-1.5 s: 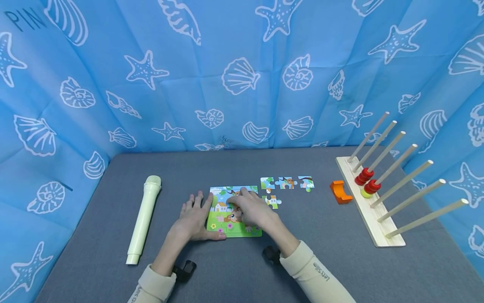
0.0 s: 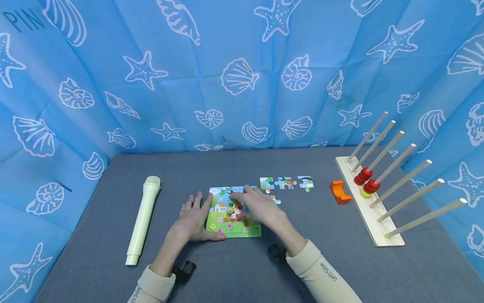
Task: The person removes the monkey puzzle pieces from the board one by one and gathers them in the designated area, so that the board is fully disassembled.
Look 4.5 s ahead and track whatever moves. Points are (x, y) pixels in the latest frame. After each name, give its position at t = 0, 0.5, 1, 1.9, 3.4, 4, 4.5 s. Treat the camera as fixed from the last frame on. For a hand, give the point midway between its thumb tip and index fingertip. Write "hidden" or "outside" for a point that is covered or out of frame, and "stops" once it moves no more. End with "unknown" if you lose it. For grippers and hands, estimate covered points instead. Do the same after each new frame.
jigsaw piece with monkey's body and forehead: (237, 208) (250, 209) (272, 207) (291, 202) stops
right hand: (238, 208) (253, 207) (275, 205) (298, 203) (290, 198) (266, 202) (249, 210)

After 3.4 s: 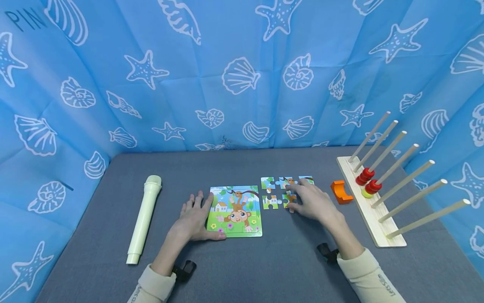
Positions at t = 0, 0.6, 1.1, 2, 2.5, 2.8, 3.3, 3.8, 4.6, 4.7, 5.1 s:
jigsaw piece with trees and sky: (251, 209) (251, 209) (251, 209) (248, 208) (248, 208) (248, 207) (248, 207) (247, 207) (260, 204) (263, 203) (286, 200)
right hand: (291, 198) (267, 202) (250, 209) (248, 211) (247, 212) (248, 211) (248, 212) (247, 212) (261, 206) (263, 205) (285, 203)

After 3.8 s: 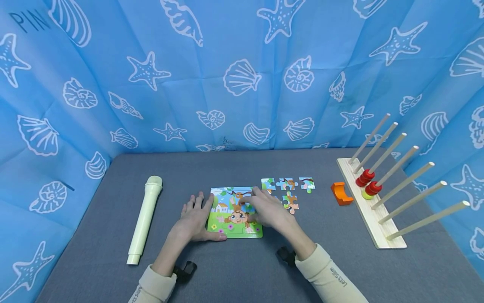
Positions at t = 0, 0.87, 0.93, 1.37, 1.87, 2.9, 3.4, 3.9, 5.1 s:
jigsaw piece with trees and sky: (248, 208) (260, 205) (264, 204) (286, 202) (310, 201) stops
right hand: (247, 213) (261, 207) (263, 206) (285, 204) (309, 204) (309, 204) (300, 203) (277, 207) (224, 224)

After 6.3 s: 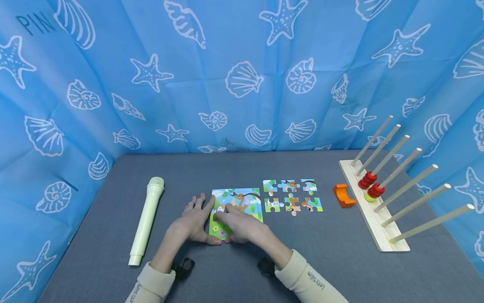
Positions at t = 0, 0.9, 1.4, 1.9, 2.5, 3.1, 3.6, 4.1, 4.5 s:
green corner jigsaw piece with yellow flower: (219, 227) (218, 227) (218, 226) (234, 224) (271, 221) (275, 226) (275, 227) (276, 223) (276, 223)
right hand: (223, 233) (223, 232) (222, 230) (238, 227) (274, 225) (279, 228) (278, 228) (276, 227) (261, 226)

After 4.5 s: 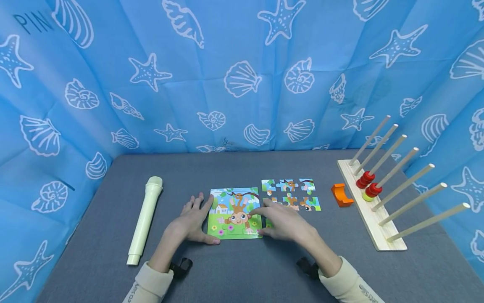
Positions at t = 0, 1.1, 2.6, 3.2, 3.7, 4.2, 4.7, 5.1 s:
green jigsaw piece with monkey's chin: (235, 229) (235, 229) (234, 228) (234, 227) (240, 228) (264, 226) (287, 223) (293, 222)
right hand: (259, 225) (234, 232) (235, 232) (235, 231) (242, 232) (266, 230) (287, 225) (292, 225)

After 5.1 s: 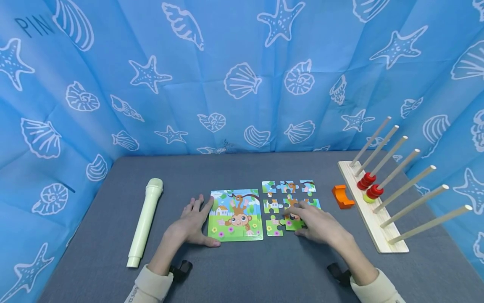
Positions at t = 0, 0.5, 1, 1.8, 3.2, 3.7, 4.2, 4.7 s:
right hand: (293, 227) (295, 231) (295, 231) (289, 226) (253, 231) stops

